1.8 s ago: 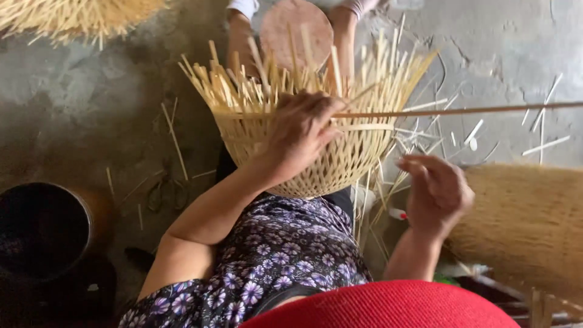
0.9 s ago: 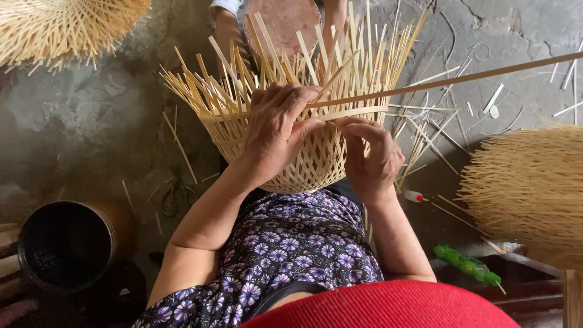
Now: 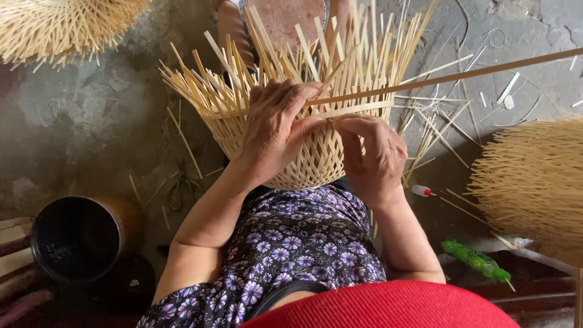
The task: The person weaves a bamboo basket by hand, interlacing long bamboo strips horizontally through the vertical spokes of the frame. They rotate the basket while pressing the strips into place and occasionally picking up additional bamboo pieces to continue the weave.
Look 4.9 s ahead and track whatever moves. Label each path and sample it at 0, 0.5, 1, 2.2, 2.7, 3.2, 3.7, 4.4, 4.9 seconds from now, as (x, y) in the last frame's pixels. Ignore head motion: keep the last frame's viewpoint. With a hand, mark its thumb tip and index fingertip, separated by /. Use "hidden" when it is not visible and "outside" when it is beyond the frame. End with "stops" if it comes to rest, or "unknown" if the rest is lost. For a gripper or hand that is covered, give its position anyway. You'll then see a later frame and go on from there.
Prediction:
unfinished woven bamboo basket: (299, 114) (298, 113) (296, 111) (303, 112) (299, 114) (290, 114) (287, 116) (297, 115) (298, 120)
long bamboo weaving strip: (443, 79) (443, 82) (460, 69) (414, 71) (411, 73) (403, 74) (406, 79) (426, 88) (443, 78)
left hand: (325, 122)/(320, 88) (323, 117)/(318, 85) (325, 114)/(314, 85) (235, 107)/(223, 95) (296, 121)/(289, 111) (288, 112)/(280, 108) (284, 110)/(276, 88) (295, 117)/(281, 93) (309, 110)/(293, 80)
right hand: (339, 127)/(343, 126) (339, 123)/(342, 120) (355, 124)/(375, 102) (396, 71)/(387, 76) (427, 79)/(413, 86) (326, 163)/(333, 129) (329, 165)/(333, 135) (384, 96)/(388, 78) (318, 86)/(320, 71)

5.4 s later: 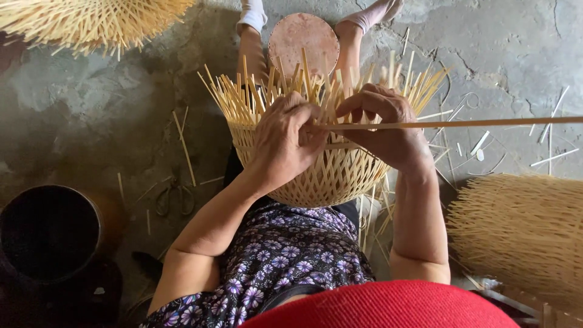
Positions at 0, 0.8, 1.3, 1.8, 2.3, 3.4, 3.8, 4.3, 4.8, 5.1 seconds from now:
long bamboo weaving strip: (451, 124) (452, 122) (462, 130) (466, 132) (460, 128) (437, 115) (466, 130) (443, 111) (455, 115) (439, 117)
left hand: (326, 136)/(318, 120) (327, 130)/(323, 119) (329, 131)/(323, 122) (326, 130)/(320, 120) (325, 130)/(319, 120) (318, 129)/(312, 120) (314, 131)/(311, 120) stops
right hand: (337, 125)/(343, 111) (355, 108)/(358, 105) (345, 121)/(351, 105) (344, 124)/(351, 110) (333, 119)/(341, 112) (416, 126)/(419, 129) (352, 115)/(362, 105) (397, 131)/(406, 117) (376, 117)/(389, 107) (353, 112)/(353, 97)

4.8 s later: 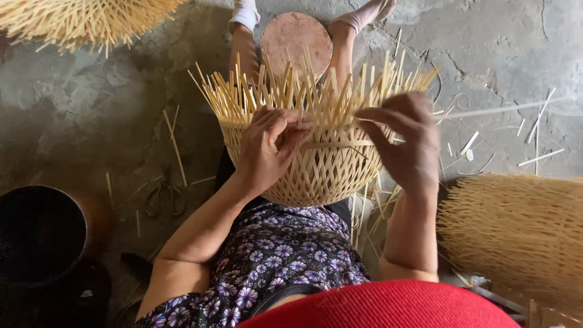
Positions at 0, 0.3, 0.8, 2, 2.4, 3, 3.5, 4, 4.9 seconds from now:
unfinished woven bamboo basket: (310, 137) (311, 136) (306, 136) (304, 140) (297, 136) (323, 140) (306, 132) (297, 138) (301, 132)
long bamboo weaving strip: (442, 117) (427, 118) (427, 121) (417, 126) (416, 126) (433, 130) (448, 114) (410, 123) (440, 119)
left hand: (309, 134)/(306, 120) (308, 134)/(304, 120) (309, 134)/(304, 119) (314, 130)/(308, 127) (316, 130)/(304, 114) (319, 134)/(311, 116) (296, 133)/(281, 119) (298, 147)/(286, 125) (302, 155)/(291, 129)
right hand: (366, 118)/(378, 108) (344, 113)/(344, 99) (329, 116)/(334, 102) (319, 123)/(320, 106) (320, 117)/(327, 108) (320, 110)/(330, 84) (305, 122)/(303, 107) (307, 125)/(306, 107) (302, 119)/(308, 91)

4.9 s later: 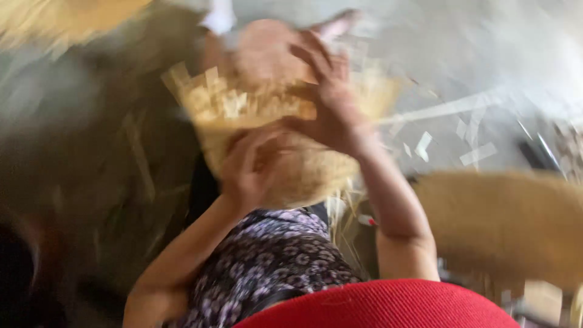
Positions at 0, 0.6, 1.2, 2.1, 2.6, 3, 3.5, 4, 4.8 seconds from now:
unfinished woven bamboo basket: (284, 137) (277, 138) (291, 149) (279, 137) (265, 135) (252, 143) (246, 140) (246, 144) (211, 160)
long bamboo weaving strip: (410, 116) (428, 117) (377, 160) (385, 96) (318, 88) (136, 191) outside (15, 279) outside
left hand: (287, 159)/(276, 134) (201, 153)/(211, 141) (193, 146)/(214, 138) (192, 144)/(202, 141) (187, 151)/(195, 143) (200, 203)/(200, 189) (262, 223)/(247, 205) (241, 194)/(186, 151) (153, 243)/(75, 199)
right hand: (284, 124)/(287, 97) (373, 146)/(363, 140) (378, 146)/(363, 130) (379, 141)/(373, 113) (341, 145)/(328, 119) (352, 140)/(325, 92) (329, 141)/(309, 79) (321, 151)/(326, 74) (303, 146)/(279, 94)

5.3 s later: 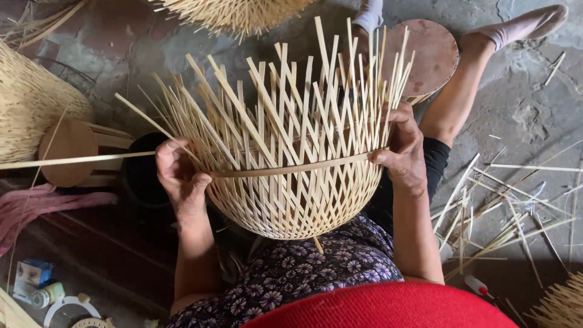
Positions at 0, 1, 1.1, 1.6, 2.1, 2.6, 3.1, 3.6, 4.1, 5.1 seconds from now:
unfinished woven bamboo basket: (284, 146) (305, 143) (302, 145) (308, 143) (307, 148) (313, 142) (317, 145) (315, 147) (301, 139) (291, 147)
long bamboo weaving strip: (77, 159) (113, 102) (103, 111) (111, 112) (125, 113) (202, 117) (192, 112) (184, 108) (148, 100) (151, 90)
left hand: (205, 179)/(183, 142) (204, 163)/(154, 121) (228, 168)/(185, 121) (264, 168)/(225, 102) (275, 179)/(249, 122) (262, 171)/(244, 130) (288, 150)/(281, 107) (284, 155)/(265, 121) (223, 154)/(206, 116) (197, 154)/(192, 123)
right hand: (373, 159)/(380, 119) (360, 190)/(383, 140) (366, 190)/(388, 137) (385, 184)/(407, 128) (392, 176)/(418, 125) (382, 184)/(450, 133) (361, 185)/(405, 115) (366, 175)/(410, 124) (389, 182)/(424, 116) (343, 191)/(379, 133)

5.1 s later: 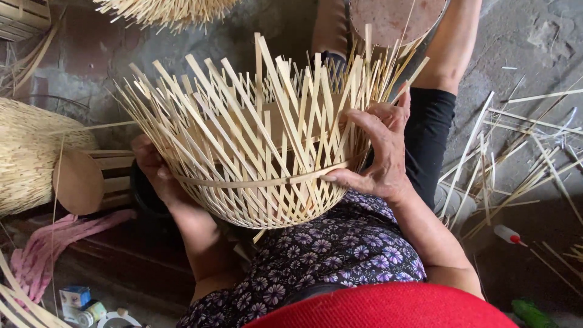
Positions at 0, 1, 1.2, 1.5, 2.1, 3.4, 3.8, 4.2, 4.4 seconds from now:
unfinished woven bamboo basket: (260, 146) (262, 129) (261, 128) (254, 123) (253, 126) (271, 137) (278, 131) (299, 135) (313, 122)
long bamboo weaving strip: (91, 128) (118, 134) (122, 128) (119, 132) (100, 127) (86, 139) (81, 136) (130, 120) (180, 78)
left hand: (168, 172)/(159, 142) (187, 153)/(180, 116) (197, 138)/(191, 102) (207, 138)/(203, 106) (176, 165)/(171, 140) (180, 166)/(165, 131) (206, 159)/(187, 129) (291, 152)/(264, 96) (304, 155)/(263, 126)
right hand: (323, 180)/(349, 111) (392, 138)/(432, 67) (362, 133)/(383, 60) (357, 133)/(385, 43) (355, 134)/(373, 53) (359, 162)/(385, 89) (379, 145)/(411, 72) (382, 170)/(436, 101) (403, 154)/(456, 85)

